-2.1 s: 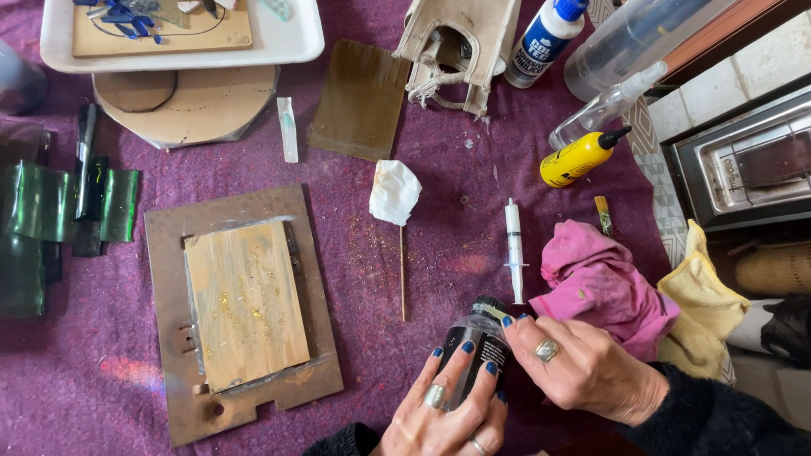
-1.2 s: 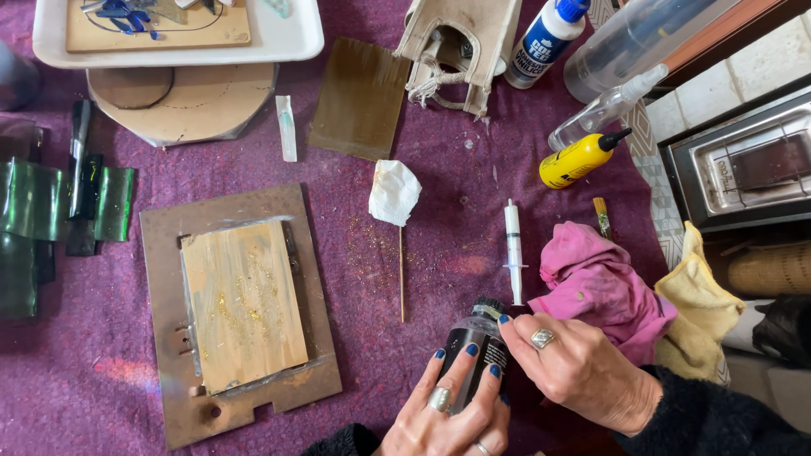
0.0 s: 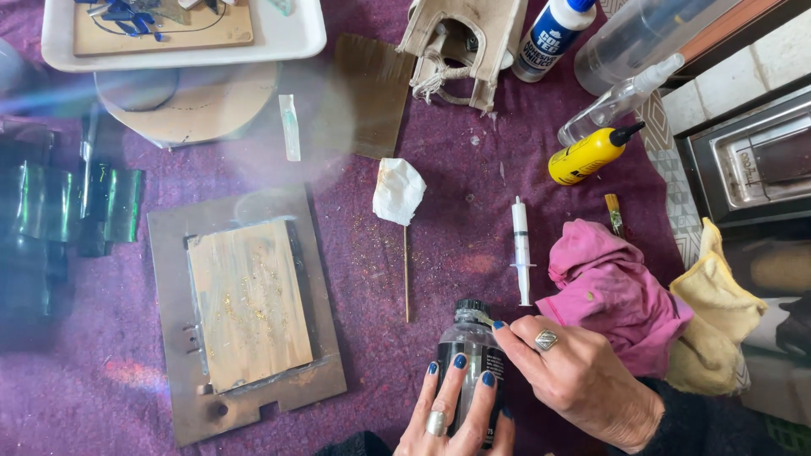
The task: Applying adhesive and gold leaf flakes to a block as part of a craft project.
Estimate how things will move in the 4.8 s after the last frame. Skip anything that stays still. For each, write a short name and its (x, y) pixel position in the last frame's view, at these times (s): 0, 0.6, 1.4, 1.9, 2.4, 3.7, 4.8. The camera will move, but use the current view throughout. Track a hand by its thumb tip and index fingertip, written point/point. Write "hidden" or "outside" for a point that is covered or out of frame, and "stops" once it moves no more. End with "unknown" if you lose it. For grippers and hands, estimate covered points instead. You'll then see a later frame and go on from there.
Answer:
right hand: (526, 353)/(503, 329) (513, 347)/(501, 325) (521, 338)/(501, 321) (521, 340)/(501, 319) (521, 346)/(503, 328) (521, 323)/(511, 309) (523, 343)/(507, 323)

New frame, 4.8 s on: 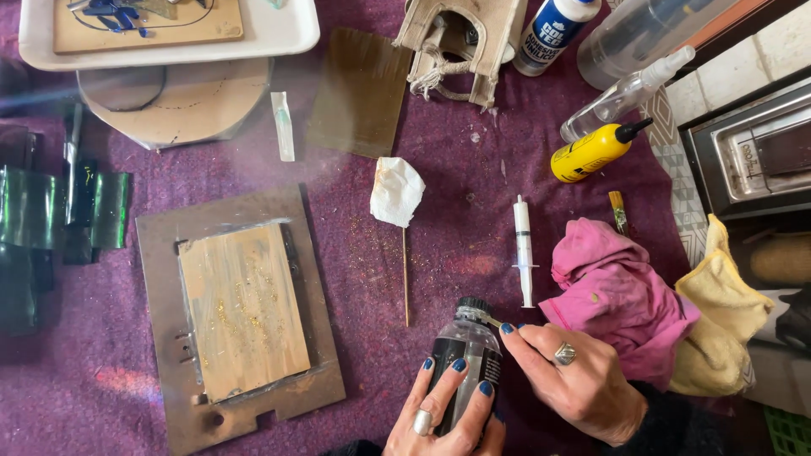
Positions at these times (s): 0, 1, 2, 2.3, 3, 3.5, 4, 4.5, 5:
right hand: (527, 349)/(510, 328) (519, 329)/(510, 317) (522, 344)/(514, 331) (522, 341)/(506, 327) (514, 346)/(503, 328) (525, 341)/(505, 324) (517, 350)/(503, 325) (520, 346)/(501, 324) (522, 340)/(502, 325)

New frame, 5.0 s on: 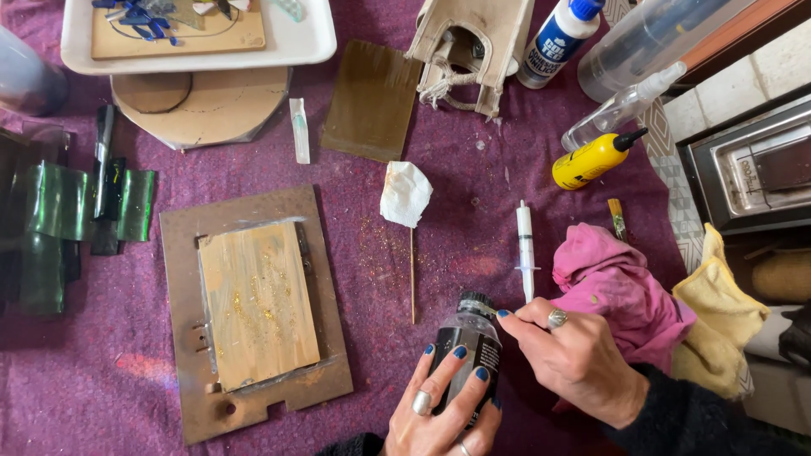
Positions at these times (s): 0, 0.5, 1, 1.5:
right hand: (524, 335)/(505, 319) (509, 317)/(499, 307) (523, 334)/(512, 321) (522, 336)/(509, 317)

